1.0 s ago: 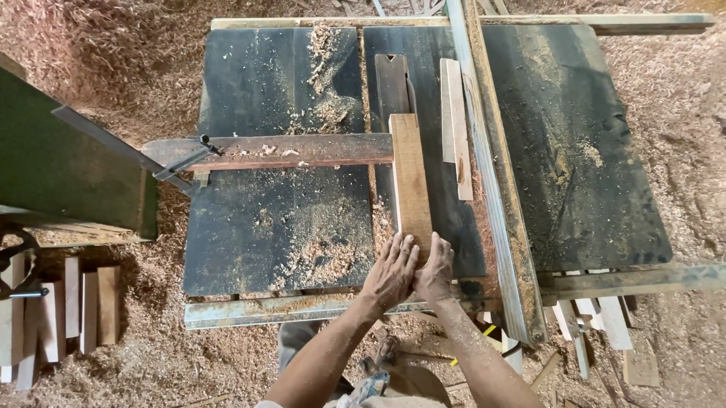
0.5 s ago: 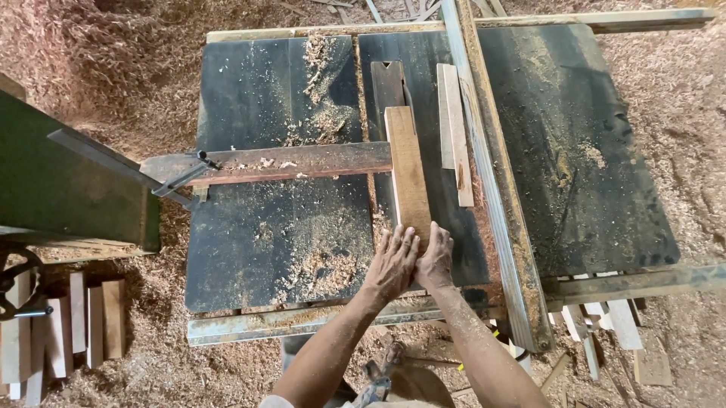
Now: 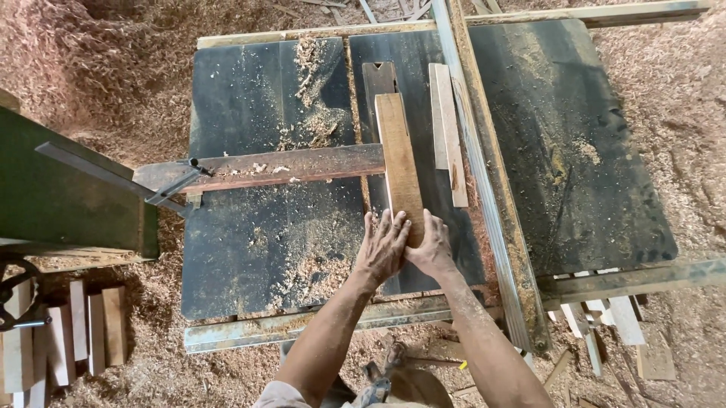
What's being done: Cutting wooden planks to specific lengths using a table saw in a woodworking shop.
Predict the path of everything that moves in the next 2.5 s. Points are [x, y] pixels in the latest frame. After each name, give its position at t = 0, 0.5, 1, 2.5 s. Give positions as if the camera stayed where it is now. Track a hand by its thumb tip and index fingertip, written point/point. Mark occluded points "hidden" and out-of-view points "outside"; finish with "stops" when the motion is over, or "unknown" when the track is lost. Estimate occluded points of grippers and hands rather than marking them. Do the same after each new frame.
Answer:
thick light-brown wooden plank: [399, 170] [397, 157] [395, 141] [384, 88]
left hand: [403, 258]/[407, 224] [407, 240]/[404, 208] [405, 221]/[402, 189] [398, 162]/[396, 129]
right hand: [406, 250]/[426, 210] [446, 248]/[462, 237] stops

